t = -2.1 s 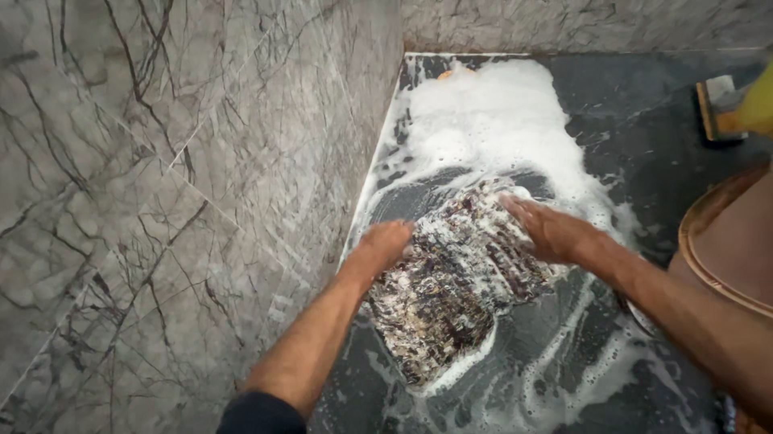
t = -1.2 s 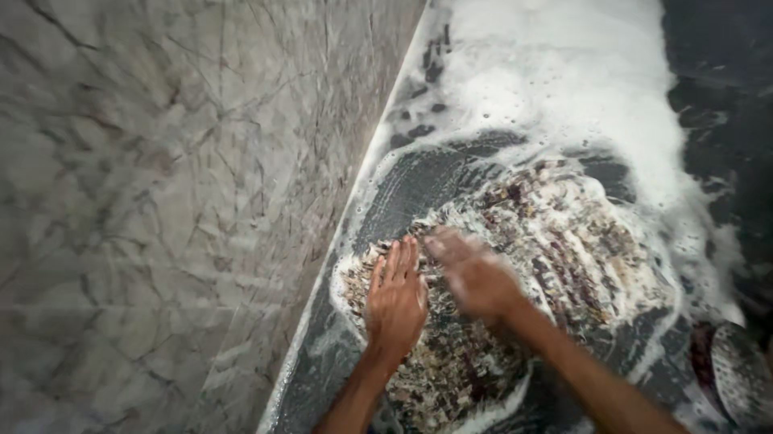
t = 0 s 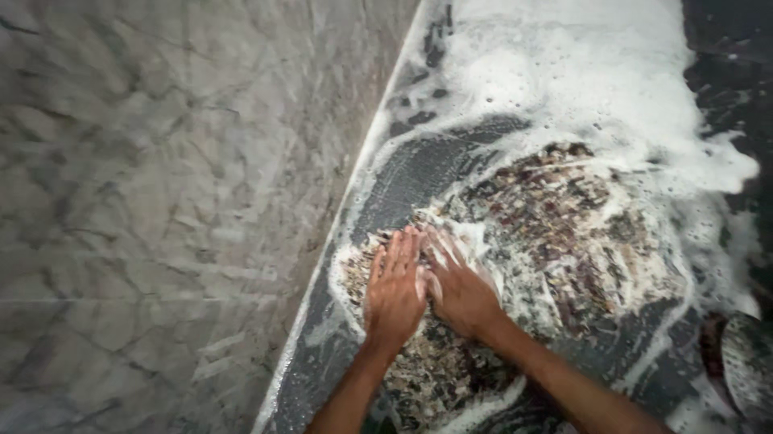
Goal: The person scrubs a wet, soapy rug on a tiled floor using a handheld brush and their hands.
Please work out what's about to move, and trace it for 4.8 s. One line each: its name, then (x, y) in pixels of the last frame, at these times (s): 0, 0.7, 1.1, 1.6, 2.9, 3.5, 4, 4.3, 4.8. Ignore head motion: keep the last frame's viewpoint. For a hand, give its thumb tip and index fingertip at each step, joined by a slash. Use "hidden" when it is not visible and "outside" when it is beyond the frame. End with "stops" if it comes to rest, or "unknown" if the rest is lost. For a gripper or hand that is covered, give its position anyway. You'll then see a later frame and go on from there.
oval scrub brush with red handle: (743, 368) (743, 368) (743, 368) (743, 368) (676, 326) (588, 296) (422, 274) (425, 246) (458, 216)
left hand: (422, 272)/(413, 234) (419, 271)/(410, 234) (421, 271)/(412, 234) (426, 261)/(414, 229) (449, 274)/(452, 226) (442, 316)/(438, 268) (406, 301)/(378, 269) (405, 299)/(381, 265) (408, 295)/(383, 260)
right hand: (433, 268)/(433, 234) (486, 303)/(486, 278) (530, 252)/(531, 245) (626, 270)/(686, 237) (634, 329)/(684, 296) (621, 268)/(569, 261) (372, 289)/(378, 241) (392, 261)/(391, 219) (463, 212)/(486, 182)

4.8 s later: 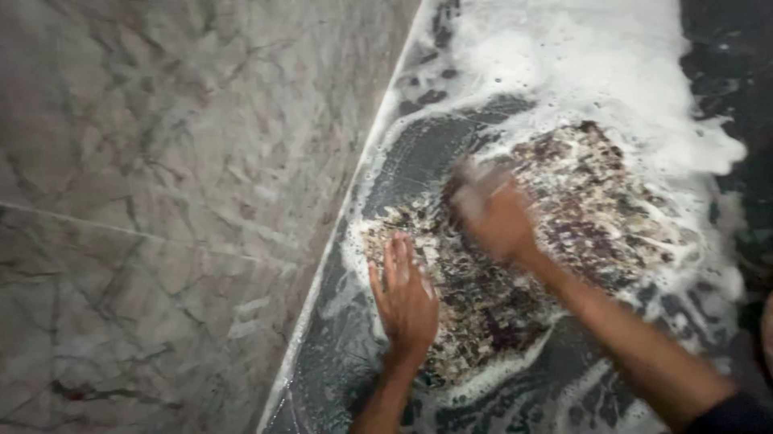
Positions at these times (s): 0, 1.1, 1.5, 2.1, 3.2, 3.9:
oval scrub brush with red handle: (475, 195) (445, 120) (417, 83) stops
left hand: (426, 269)/(403, 234) (424, 267)/(408, 232) (429, 265)/(409, 229) (420, 270)/(409, 236) (434, 231)/(413, 200) (429, 221)/(407, 193)
right hand: (482, 190)/(504, 162) (419, 114)/(438, 100) (374, 153)/(419, 85) (470, 197)/(503, 143) (417, 236)/(405, 188) (517, 202)/(504, 175)

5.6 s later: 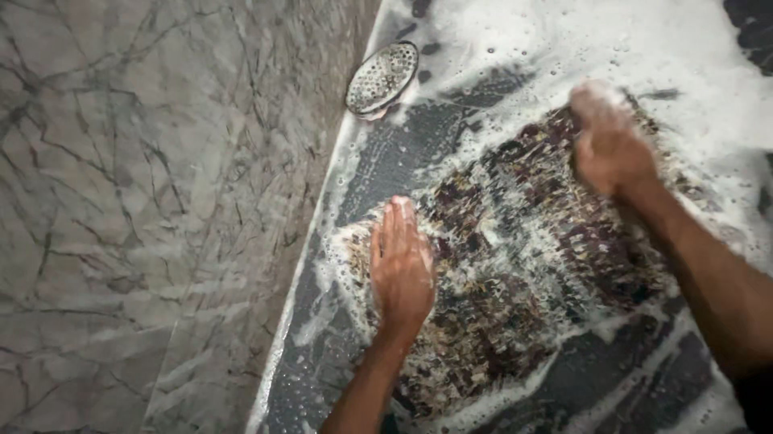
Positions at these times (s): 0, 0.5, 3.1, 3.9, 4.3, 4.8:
multicolored shaggy rug: (513, 247) (513, 247) (513, 247) (507, 256) (533, 221) (542, 277)
left hand: (423, 237)/(406, 205) (416, 237)/(403, 204) (416, 236)/(401, 201) (439, 328)/(384, 291) (467, 232)/(403, 197) (520, 265)/(531, 223)
right hand: (601, 138)/(599, 97) (461, 263)/(450, 207) (558, 130)/(552, 89) (568, 221)/(565, 177) (579, 184)/(600, 136) (624, 307)/(661, 274)

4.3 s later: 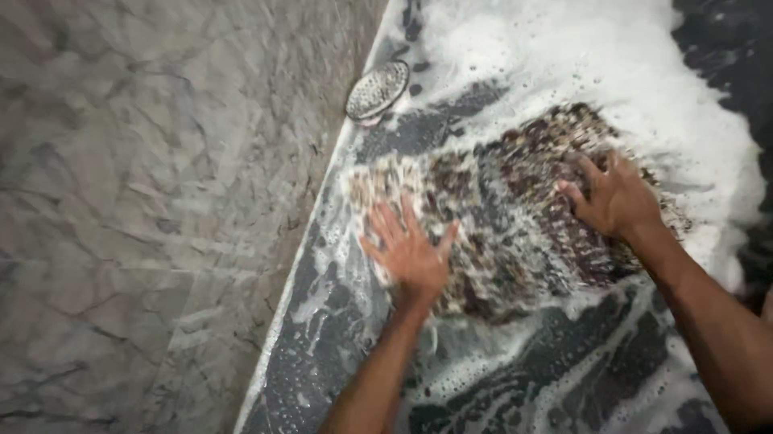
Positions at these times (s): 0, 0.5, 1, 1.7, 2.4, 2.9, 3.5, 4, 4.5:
multicolored shaggy rug: (513, 215) (523, 266) (511, 257) stops
left hand: (454, 225)/(396, 195) (500, 251)/(506, 211) (539, 245)/(544, 210) (492, 212)/(494, 192) (515, 274)/(509, 232) (400, 175)/(387, 138) (458, 158)/(451, 132) (480, 228)/(468, 190) (387, 172)/(371, 143)
right hand: (552, 180)/(569, 138) (601, 291)/(634, 260) (578, 290)/(593, 249) (574, 290)/(591, 253) (574, 290)/(592, 251) (563, 291)/(578, 250) (505, 232)/(521, 193) stops

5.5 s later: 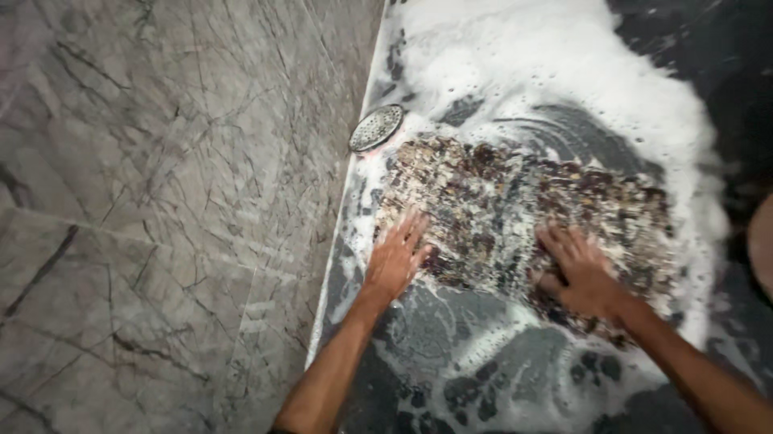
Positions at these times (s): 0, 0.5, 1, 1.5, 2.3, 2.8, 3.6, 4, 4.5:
multicolored shaggy rug: (522, 229) (522, 229) (514, 225) (521, 238) (563, 288) (530, 210) stops
left hand: (430, 249)/(426, 216) (375, 272)/(387, 245) (384, 236)/(384, 219) (386, 270)/(397, 253) (340, 290)/(351, 281) (389, 152)/(362, 107) (451, 194)/(442, 169) (475, 207)/(456, 173) (472, 172)/(457, 150)
right hand: (535, 277)/(538, 229) (657, 358)/(645, 318) (635, 351)/(622, 315) (649, 355)/(631, 317) outside (624, 127)/(691, 47) (463, 220)/(472, 177) (450, 173)/(462, 132) (465, 168)/(477, 124)

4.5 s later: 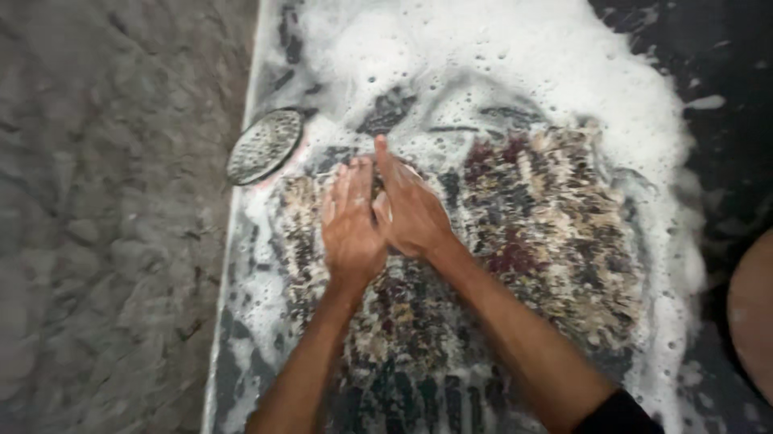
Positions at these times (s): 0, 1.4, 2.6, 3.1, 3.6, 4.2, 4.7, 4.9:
left hand: (384, 198)/(361, 164) (385, 192)/(359, 155) (395, 192)/(378, 155) (394, 197)/(372, 158) (393, 236)/(380, 197) (402, 240)/(384, 200) (400, 239)/(385, 197) (398, 235)/(384, 194)
right hand: (373, 199)/(383, 135) (561, 175)/(595, 126) (447, 200)/(455, 135) (649, 222)/(664, 196) (475, 265)/(498, 202) (402, 263)/(419, 198) (652, 317)/(706, 265) (495, 285)/(521, 235)

